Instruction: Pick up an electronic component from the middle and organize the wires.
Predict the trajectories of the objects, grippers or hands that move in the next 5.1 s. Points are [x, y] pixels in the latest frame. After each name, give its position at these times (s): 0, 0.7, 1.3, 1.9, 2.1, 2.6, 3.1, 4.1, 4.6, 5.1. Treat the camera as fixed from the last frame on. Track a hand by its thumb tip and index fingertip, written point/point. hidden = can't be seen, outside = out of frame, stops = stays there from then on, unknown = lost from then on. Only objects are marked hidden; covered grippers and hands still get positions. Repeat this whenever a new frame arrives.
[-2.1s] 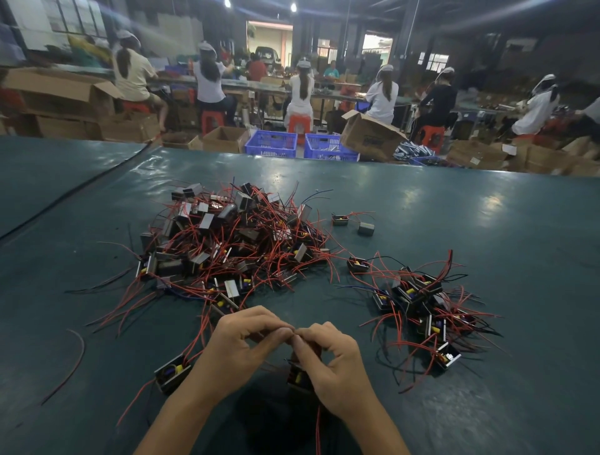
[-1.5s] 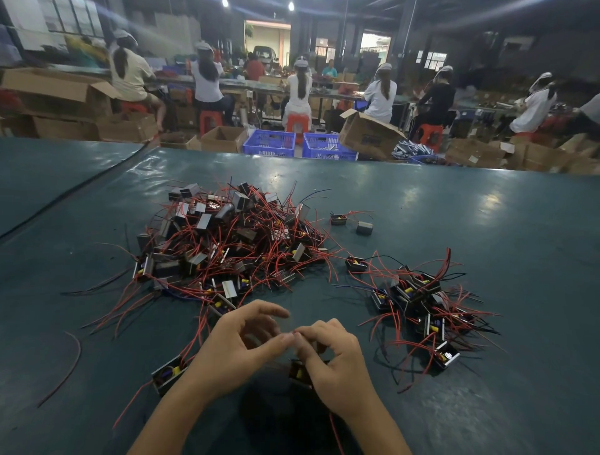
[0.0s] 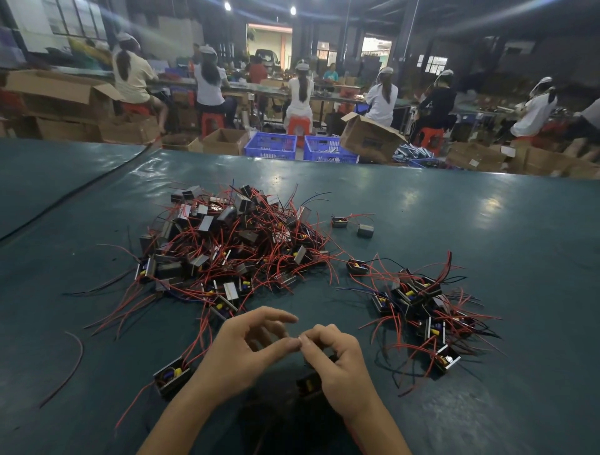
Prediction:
black electronic component with red and black wires: [310, 384] [301, 378] [307, 385] [304, 377] [308, 376] [305, 379] [380, 309] hidden hidden hidden
black electronic component with red and black wires: [224, 309] [224, 309] [224, 309] [224, 309] [224, 309] [224, 309] [247, 316] [293, 330] [331, 321] [341, 319]
black electronic component with yellow part and wires: [172, 378] [172, 378] [172, 378] [172, 378] [172, 378] [172, 378] [172, 378] [172, 378] [172, 378] [218, 389]
left hand: [301, 341]/[300, 323] [296, 323]/[295, 344] [294, 332]/[291, 335] [282, 314]/[285, 339] [293, 332]/[296, 317] [286, 320]/[278, 342] [250, 311]/[247, 312] [295, 345]/[293, 308] [234, 327]/[231, 298] [243, 320]/[231, 321]
right hand: [299, 338]/[291, 354] [296, 331]/[292, 340] [295, 336]/[290, 344] [298, 337]/[292, 337] [305, 333]/[297, 338] [295, 338]/[291, 342] [398, 276]/[393, 276] [303, 320]/[293, 319] [325, 318]/[325, 314] [327, 319]/[342, 303]

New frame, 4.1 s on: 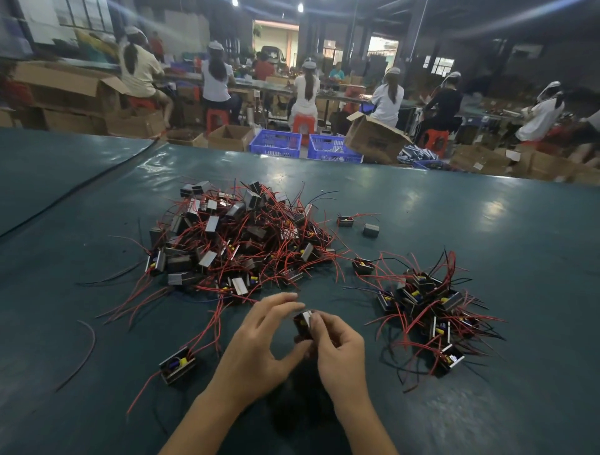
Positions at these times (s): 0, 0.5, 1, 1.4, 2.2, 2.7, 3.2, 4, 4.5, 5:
black electronic component with red and black wires: [305, 324] [341, 316] [350, 314] [346, 312] [346, 332] [342, 323] stops
black electronic component with yellow part and wires: [177, 366] [177, 366] [226, 379] [267, 390] [284, 344] [295, 325] [300, 320] [347, 338] [304, 370] [309, 369]
left hand: [305, 339]/[303, 303] [243, 320]/[240, 292] [252, 313]/[240, 315] [287, 327]/[285, 345] [269, 302]/[268, 314] [292, 313]/[284, 312] [296, 319]/[289, 315] [255, 291]/[246, 289] [295, 316]/[302, 314] [294, 319]/[296, 313]
right hand: [312, 316]/[302, 314] [333, 314]/[334, 310] [336, 315]/[349, 300] [332, 314]/[350, 303] [328, 323]/[342, 308] [356, 316]/[364, 314] [324, 317]/[313, 314] [357, 305]/[338, 312] [301, 327]/[290, 341] [306, 322]/[297, 336]

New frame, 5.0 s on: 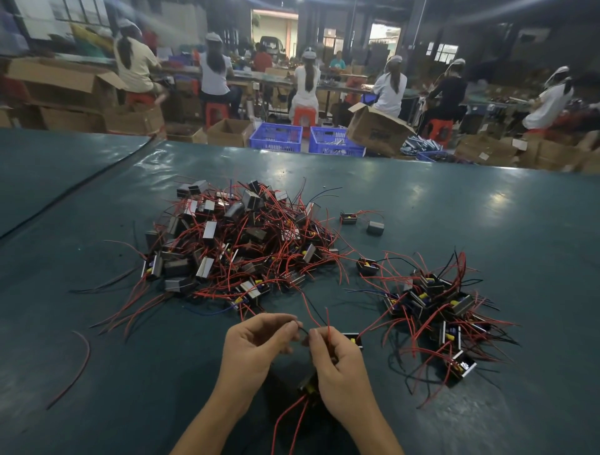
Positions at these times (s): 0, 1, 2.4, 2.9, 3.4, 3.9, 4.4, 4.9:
black electronic component with yellow part and wires: [311, 387] hidden [313, 397] [315, 396] [319, 402] stops
left hand: [295, 330]/[298, 322] [301, 326]/[303, 323] [289, 325]/[292, 318] [293, 322]/[292, 315] [294, 329]/[301, 324] [294, 327]/[300, 320] [289, 326]/[289, 313] [292, 324]/[296, 319]
right hand: [308, 331]/[299, 347] [298, 340]/[292, 327] [315, 327]/[310, 333] [315, 325]/[317, 316] [318, 326]/[326, 311] [305, 337]/[308, 331] [301, 338]/[302, 331] [307, 338]/[306, 338]

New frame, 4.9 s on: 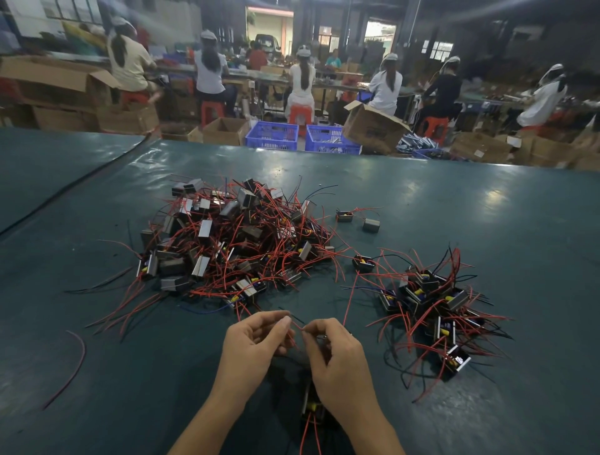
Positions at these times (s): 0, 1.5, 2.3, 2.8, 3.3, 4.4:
left hand: [288, 322]/[292, 316] [281, 323]/[285, 332] [272, 314]/[281, 325] [281, 314]/[282, 319] [259, 301]/[264, 313] [290, 328]/[292, 322]
right hand: [303, 334]/[302, 335] [307, 332]/[308, 336] [303, 333]/[302, 338] [307, 330]/[305, 332] [326, 322]/[322, 326] [311, 330]/[304, 324]

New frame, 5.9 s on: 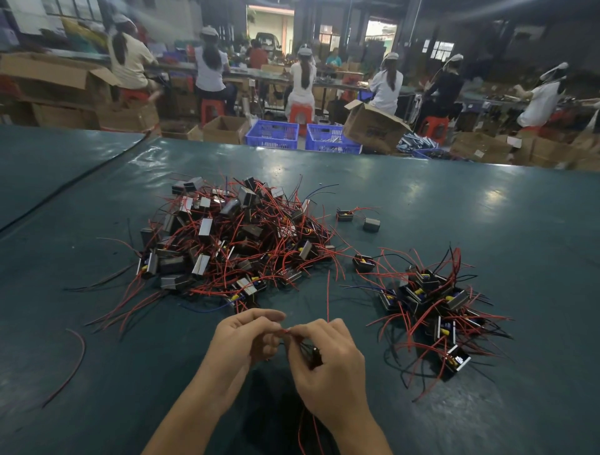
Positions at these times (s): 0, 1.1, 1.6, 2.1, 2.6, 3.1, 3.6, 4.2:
left hand: [278, 330]/[287, 325] [290, 324]/[286, 352] [303, 343]/[308, 328] [296, 334]/[294, 343] [287, 323]/[283, 351] [307, 339]/[308, 329] [289, 321]/[293, 345] [304, 334]/[308, 331]
right hand: [287, 334]/[288, 336] [294, 331]/[296, 338] [306, 326]/[296, 345] [296, 336]/[300, 357] [295, 331]/[295, 339] [310, 323]/[301, 340] [298, 335]/[294, 339] [303, 333]/[301, 343]

